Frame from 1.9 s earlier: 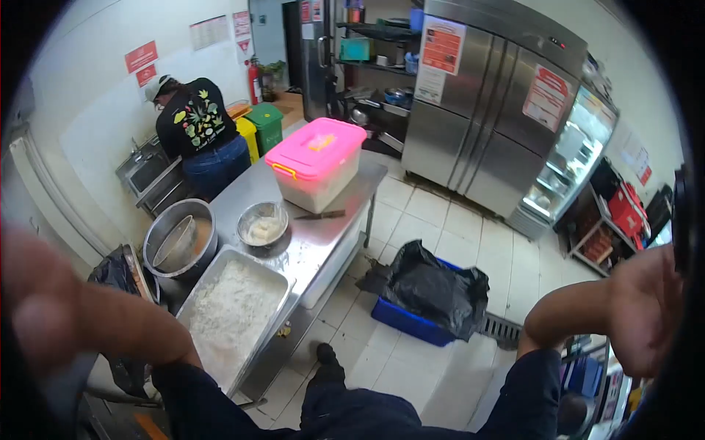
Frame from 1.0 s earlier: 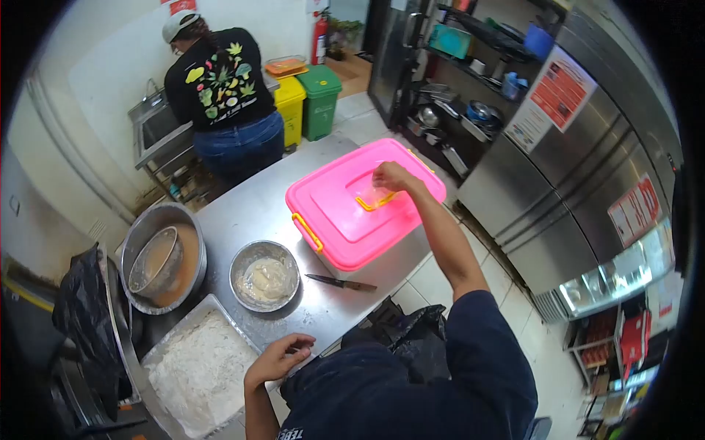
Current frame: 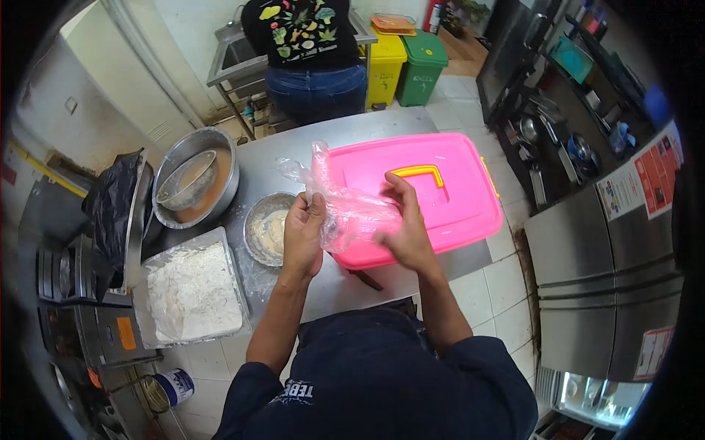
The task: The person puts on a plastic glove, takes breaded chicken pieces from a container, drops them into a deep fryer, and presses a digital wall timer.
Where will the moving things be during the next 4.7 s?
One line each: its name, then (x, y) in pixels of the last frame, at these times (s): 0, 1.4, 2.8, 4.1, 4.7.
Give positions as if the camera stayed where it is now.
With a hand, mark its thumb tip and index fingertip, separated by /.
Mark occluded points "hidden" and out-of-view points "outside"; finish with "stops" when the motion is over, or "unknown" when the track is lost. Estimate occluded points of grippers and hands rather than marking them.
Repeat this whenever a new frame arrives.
pink container lid with yellow handle: (410, 198) (410, 198) (410, 198) (401, 189) (533, 84)
left hand: (320, 196)/(328, 195) (296, 226)/(285, 214) (407, 281)/(408, 274) (315, 216)/(311, 204) (321, 207)/(311, 197)
right hand: (373, 216)/(383, 188) (361, 218)/(380, 205) (424, 176)/(418, 155) (422, 178)/(419, 172) (520, 98)/(520, 95)

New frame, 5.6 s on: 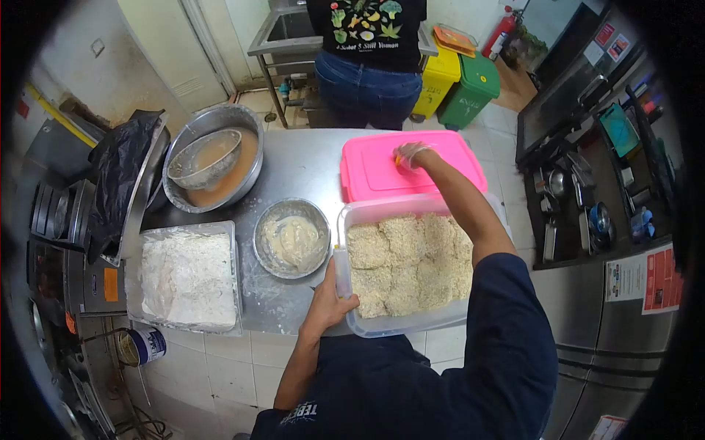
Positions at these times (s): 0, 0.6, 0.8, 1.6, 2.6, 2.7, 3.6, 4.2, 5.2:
pink container lid with yellow handle: (412, 167) (394, 175) stops
bunch of breaded chicken pieces: (401, 236) (401, 236) (402, 240) (433, 255) (464, 268) (467, 254) (468, 237) (426, 283) (465, 279)
right hand: (401, 162)/(398, 157) (408, 236)/(424, 229) (394, 233)/(409, 224) (447, 253)/(440, 241) (471, 278)/(473, 251) (474, 260)/(479, 233) (477, 256)/(475, 220) (429, 301)/(443, 266) (483, 295)/(468, 239)

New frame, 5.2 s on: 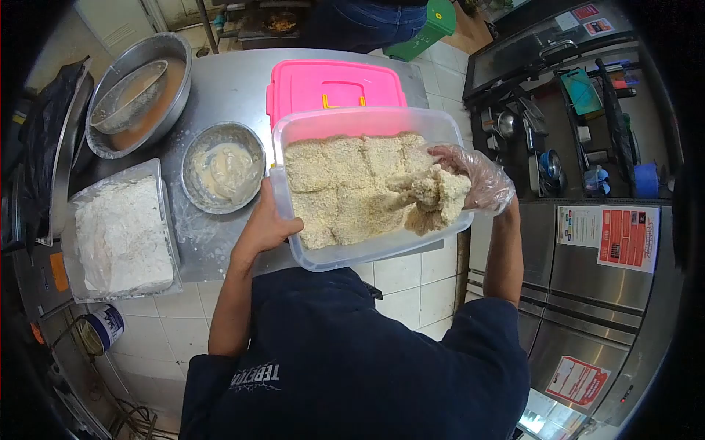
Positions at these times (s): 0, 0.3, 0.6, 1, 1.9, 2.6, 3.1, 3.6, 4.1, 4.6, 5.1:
bunch of breaded chicken pieces: (436, 194) (443, 188) (415, 184) (390, 174) (391, 176) (412, 172) (207, 253) (82, 313) (43, 335) hidden hidden
left hand: (300, 218)/(279, 179) (299, 218)/(279, 180) (298, 219)/(280, 176) (299, 219)/(280, 177) (298, 220)/(277, 174) (285, 234)/(264, 200) unknown
right hand: (454, 215)/(432, 150) (459, 205)/(435, 148) (430, 194)/(404, 151) (391, 155)/(381, 143) (401, 171)/(381, 142) (425, 197)/(417, 162) unknown

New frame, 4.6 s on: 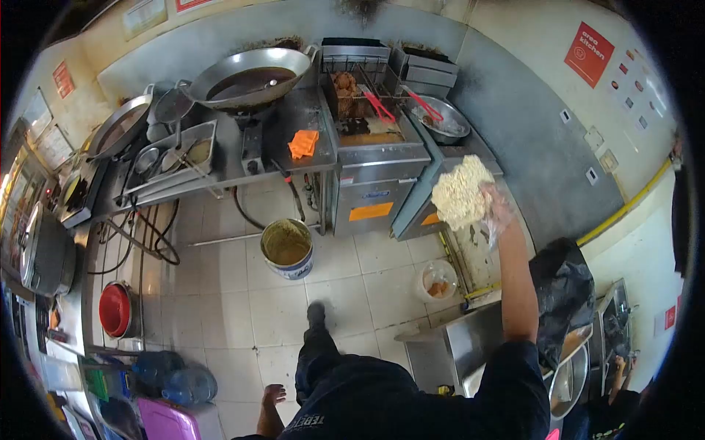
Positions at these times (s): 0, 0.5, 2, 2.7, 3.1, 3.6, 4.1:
bunch of breaded chicken pieces: (463, 192) (405, 55) (403, 64) hidden hidden hidden hidden
left hand: (279, 384)/(283, 384) (276, 255)/(277, 258) (310, 225)/(309, 227) (397, 332)/(393, 331) (404, 395)/(401, 393) (422, 421)/(417, 420) outside
right hand: (481, 192)/(478, 184) (421, 60)/(420, 62) (505, 177)/(505, 181) outside outside unknown

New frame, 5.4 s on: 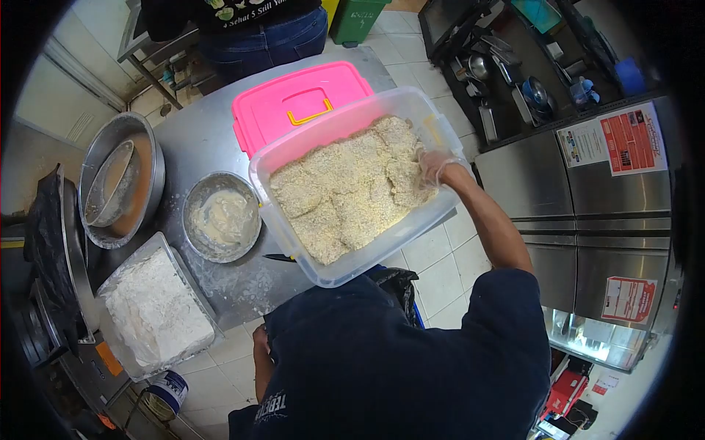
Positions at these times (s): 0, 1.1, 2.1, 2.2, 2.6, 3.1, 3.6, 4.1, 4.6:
bunch of breaded chicken pieces: (410, 180) (396, 148) (342, 184) (337, 181) (337, 183) (359, 185) (395, 193) (317, 214) (310, 201)
left hand: (263, 323)/(270, 321) (260, 319)/(263, 317) (257, 312)/(261, 314) (257, 313)/(262, 316) (258, 312)/(261, 313) (258, 312)/(258, 310) (259, 314)/(257, 310) (257, 311)/(257, 310) (259, 314)/(263, 314)
right hand: (423, 183)/(425, 167) (399, 129)/(396, 121) (342, 172)/(333, 146) (336, 171)/(329, 148) (338, 176)/(326, 147) (390, 210)/(359, 159) (409, 175)/(392, 146) (333, 210)/(308, 185) (304, 188)/(297, 162)

